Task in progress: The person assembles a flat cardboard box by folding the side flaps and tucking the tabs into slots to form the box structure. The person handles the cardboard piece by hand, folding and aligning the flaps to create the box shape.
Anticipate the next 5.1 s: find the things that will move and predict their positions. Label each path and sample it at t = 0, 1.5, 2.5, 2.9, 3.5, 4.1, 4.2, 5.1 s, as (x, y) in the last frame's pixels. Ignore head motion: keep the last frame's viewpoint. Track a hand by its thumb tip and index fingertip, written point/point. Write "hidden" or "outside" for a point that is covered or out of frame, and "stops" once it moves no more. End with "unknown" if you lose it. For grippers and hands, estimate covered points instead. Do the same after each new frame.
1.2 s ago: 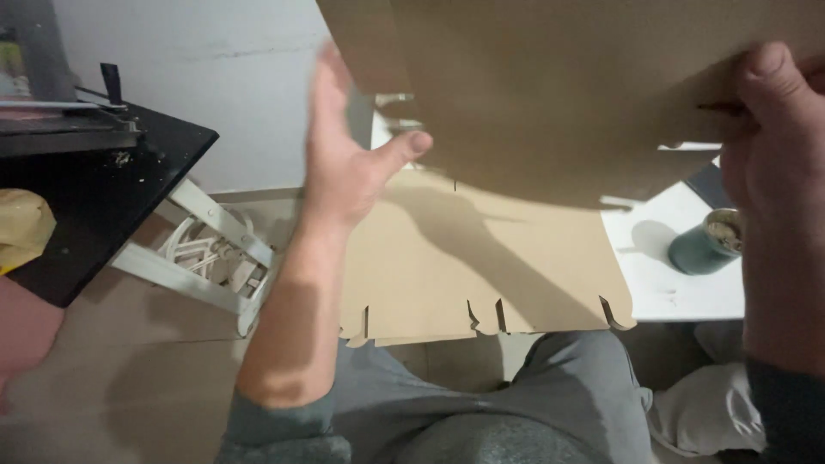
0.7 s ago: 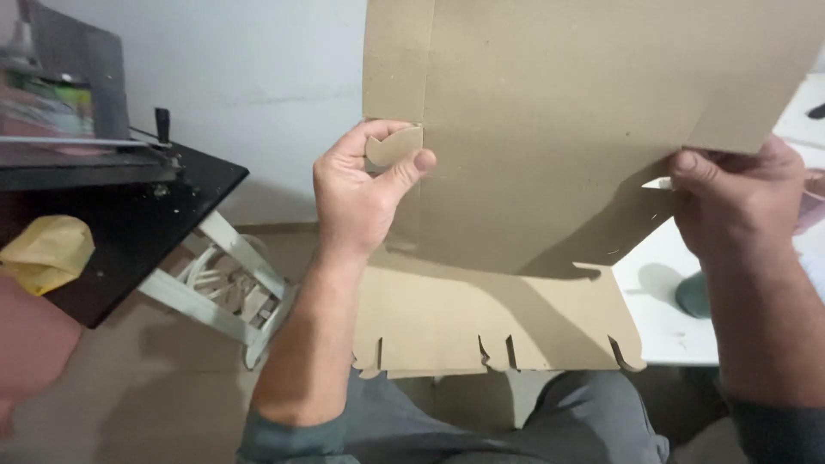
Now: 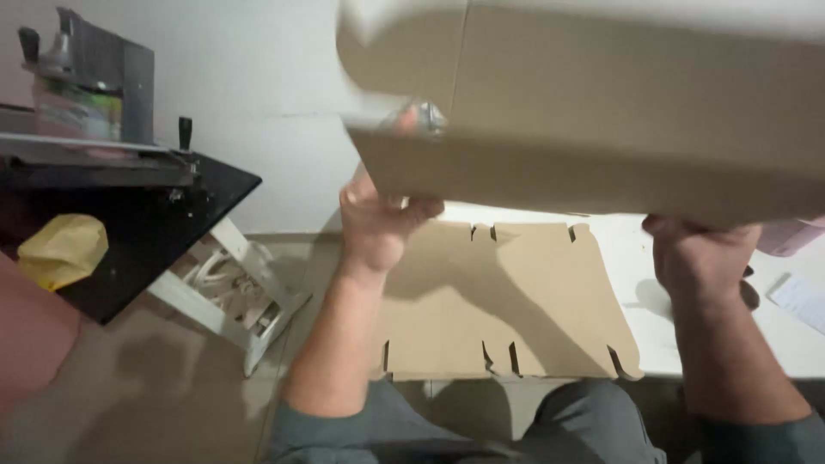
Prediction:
brown die-cut cardboard box blank: (580, 122) (472, 247) (494, 265) (505, 262) (558, 189) (515, 223) (517, 227) (473, 261)
left hand: (443, 198)/(413, 135) (422, 363)/(418, 324) (409, 307)/(385, 273) (389, 245)/(386, 244) (374, 239)/(374, 236) (490, 308)/(418, 212) (497, 313)/(443, 222) (482, 356)/(473, 319)
right hand: (667, 220)/(668, 216) (543, 384)/(537, 333) (597, 311)/(613, 274) (617, 292)/(640, 260) (632, 291)/(626, 256) (571, 262)/(552, 243) (562, 254)/(546, 233) (501, 337)/(485, 308)

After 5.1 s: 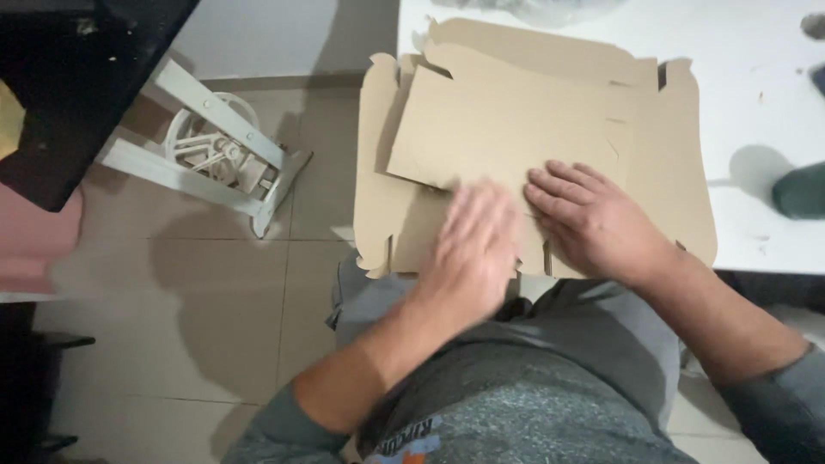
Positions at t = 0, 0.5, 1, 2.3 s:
brown die-cut cardboard box blank: (522, 122) (517, 137) (528, 139) (530, 103)
left hand: (517, 243)/(512, 199) (512, 257)/(503, 203) (469, 236)/(470, 184) (491, 217)/(467, 216)
right hand: (541, 222)/(527, 186) (518, 266)/(512, 212) (566, 273)/(558, 217) (552, 232)/(560, 224)

